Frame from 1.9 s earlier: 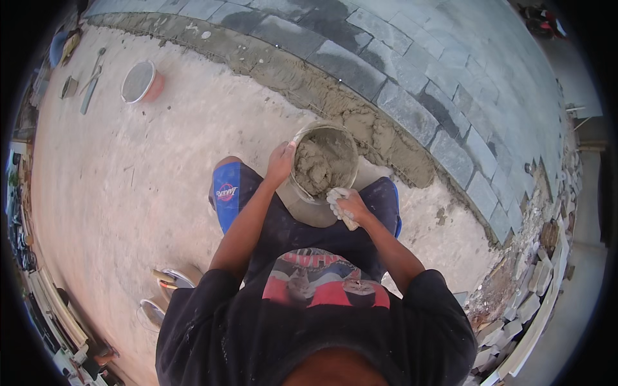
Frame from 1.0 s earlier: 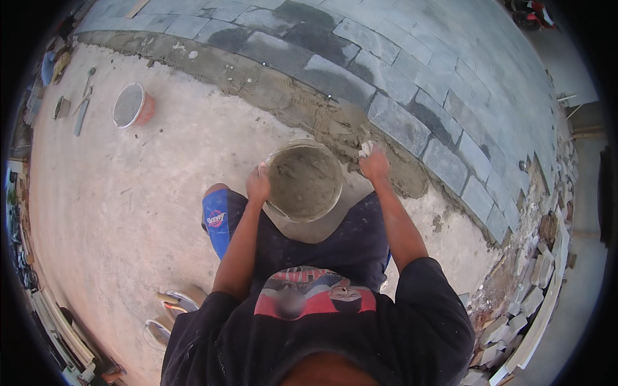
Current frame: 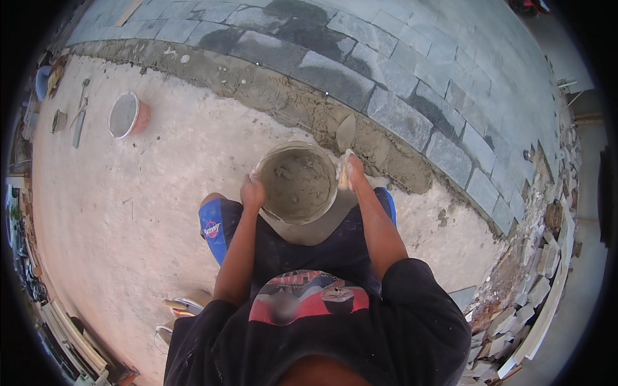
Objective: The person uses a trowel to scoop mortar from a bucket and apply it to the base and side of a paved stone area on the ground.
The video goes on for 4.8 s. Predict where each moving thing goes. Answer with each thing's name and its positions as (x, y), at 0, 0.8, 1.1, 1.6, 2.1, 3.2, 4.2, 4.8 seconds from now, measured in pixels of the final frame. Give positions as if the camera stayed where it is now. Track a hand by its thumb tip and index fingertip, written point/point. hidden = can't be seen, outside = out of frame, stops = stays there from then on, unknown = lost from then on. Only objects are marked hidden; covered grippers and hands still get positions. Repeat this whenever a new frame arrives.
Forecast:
white mortar bucket: (296, 182) (293, 184) (294, 182) (294, 181) (290, 181) (297, 179) (262, 169) (264, 168)
mason's trowel: (346, 139) (332, 137) (329, 134) (369, 150) (380, 164) (353, 129) (337, 136) (304, 118)
left hand: (253, 171)/(246, 174) (252, 172)/(247, 180) (254, 170)/(247, 178) (255, 168)/(247, 176) (251, 168)/(243, 177) (249, 162)/(251, 171) (220, 144)/(222, 155) (225, 140)/(226, 152)
right hand: (347, 153)/(342, 158) (345, 156)/(351, 153) (340, 154)/(346, 152) (377, 171)/(384, 166) (391, 182)/(396, 178) (357, 150)/(363, 147) (328, 144)/(323, 147) (309, 142)/(312, 141)

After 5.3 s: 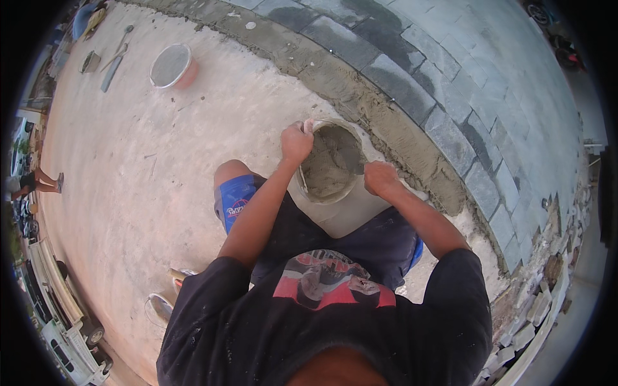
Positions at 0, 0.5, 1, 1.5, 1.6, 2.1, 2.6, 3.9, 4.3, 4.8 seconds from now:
mason's trowel: (351, 160) (323, 175) (364, 126) (371, 96) (370, 105) (386, 116) (385, 115) (377, 118) (377, 123) (377, 104)
left hand: (310, 122)/(304, 134) (302, 119)/(297, 131) (289, 119)/(286, 133) (290, 118)/(288, 132) stops
right hand: (369, 182)/(374, 175) (339, 199)/(340, 195) (378, 157)/(381, 145) (380, 128)/(387, 118) (379, 129)/(387, 121) (389, 134)/(393, 133) (387, 131)/(391, 134) (385, 138)/(389, 138) (389, 144)/(392, 145) (380, 125)/(384, 124)

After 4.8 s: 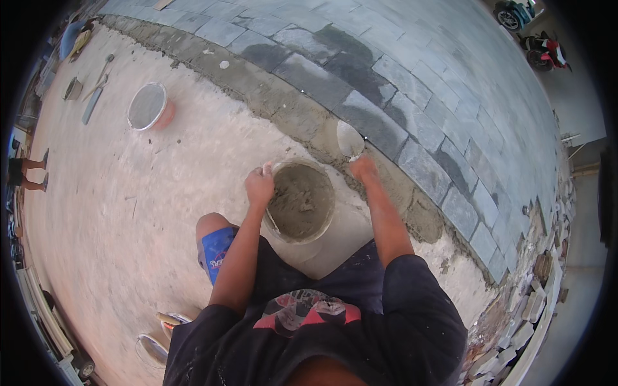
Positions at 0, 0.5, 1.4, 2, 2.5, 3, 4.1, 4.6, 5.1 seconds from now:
white mortar bucket: (300, 200) (301, 199) (301, 199) (307, 202) (321, 203) (308, 202) (309, 204) (305, 198) (307, 196)
mason's trowel: (351, 142) (357, 163) (359, 156) (378, 179) (314, 198) (310, 194) (323, 191) (308, 217) (320, 211)
left hand: (268, 163)/(265, 178) (271, 161)/(268, 176) (272, 161)/(268, 175) (280, 163)/(275, 176) (307, 160)/(297, 171) (305, 159)/(296, 165) (311, 159)/(298, 167) (308, 155)/(298, 162) (313, 155)/(306, 159)
right hand: (354, 163)/(358, 161) (367, 186)/(374, 182) (363, 176)/(367, 176) (380, 208)/(385, 201) (321, 214)/(321, 210) (318, 212)/(317, 209) (346, 226)/(350, 210) (322, 237)/(321, 231) (342, 232)/(343, 218)

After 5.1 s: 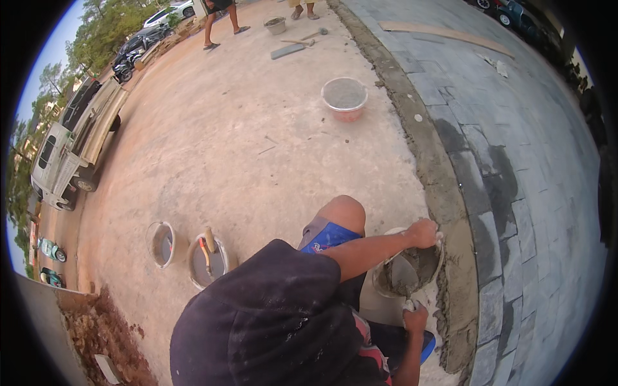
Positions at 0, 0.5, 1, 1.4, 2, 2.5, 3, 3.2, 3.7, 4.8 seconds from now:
white mortar bucket: (408, 262) (406, 266) (398, 227) (365, 188) stops
mason's trowel: (406, 281) (389, 278) (424, 262) (449, 225) (449, 218) (456, 222) (444, 228) (437, 198) (434, 190) (443, 185)
left hand: (440, 236)/(431, 235) (441, 239)/(432, 237) (417, 191)/(406, 186) (354, 148)/(342, 151) (303, 204)/(287, 199) (314, 213)/(291, 206) (314, 215)/(291, 207) stops
right hand: (406, 308)/(416, 300) (391, 298)/(391, 297) (417, 298)/(415, 292) (446, 255)/(455, 249) (449, 242)/(454, 238) (454, 241)/(457, 243) (437, 235)/(434, 232) (431, 201)/(426, 200) (419, 190)/(417, 191) (436, 196)/(439, 201)

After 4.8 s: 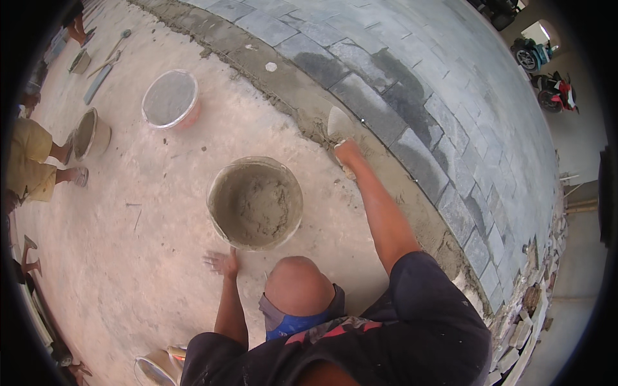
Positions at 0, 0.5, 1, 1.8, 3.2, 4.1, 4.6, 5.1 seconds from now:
white mortar bucket: (255, 203) (255, 203) (255, 203) (284, 195) (437, 282) (435, 278) (419, 276) (407, 272)
mason's trowel: (339, 127) (303, 112) (327, 112) (336, 196) (418, 283) (425, 294) (462, 295) (467, 287)
right hand: (338, 146)/(343, 146) (292, 119)/(289, 120) (315, 132)/(319, 129) (366, 233)/(368, 214) (425, 304)/(431, 289) (429, 316)/(425, 313) (463, 314)/(460, 310) (461, 306)/(468, 299)

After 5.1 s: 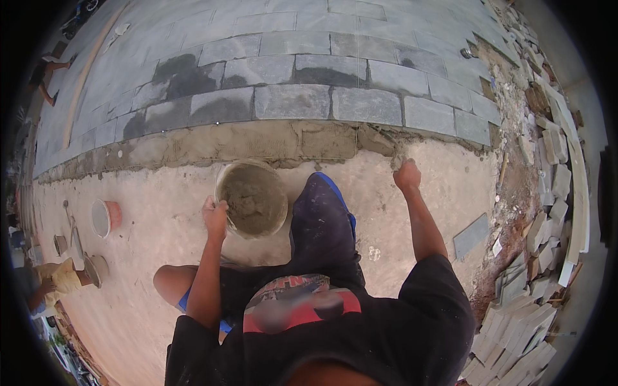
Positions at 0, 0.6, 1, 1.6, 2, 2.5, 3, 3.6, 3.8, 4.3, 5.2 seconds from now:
white mortar bucket: (251, 198) (269, 191) (266, 191) (258, 189) (257, 186) (261, 183) (252, 180) (256, 178) (256, 180) (266, 171) (245, 178)
mason's trowel: (388, 148) (278, 172) (269, 179) (277, 158) (282, 162) (293, 174) (256, 186) (280, 185) (267, 191) (284, 186) (391, 132)
left hand: (226, 204)/(226, 201) (240, 190)/(239, 185) (238, 187)/(236, 176) (241, 182)/(234, 178) (244, 187)/(238, 184) (251, 189)/(246, 186) (224, 186)/(221, 185) (239, 185)/(234, 185) (236, 187)/(232, 188) (238, 174)/(238, 172) (218, 185)/(217, 182)
right hand: (399, 172)/(405, 159) (297, 197)/(294, 187) (295, 198)/(293, 190) (295, 189)/(295, 181) (294, 191)/(295, 181) (307, 192)/(308, 183) (284, 214)/(277, 205) (301, 197)/(303, 189) (287, 206)/(289, 200) (320, 210)/(313, 207) (398, 164)/(403, 155)

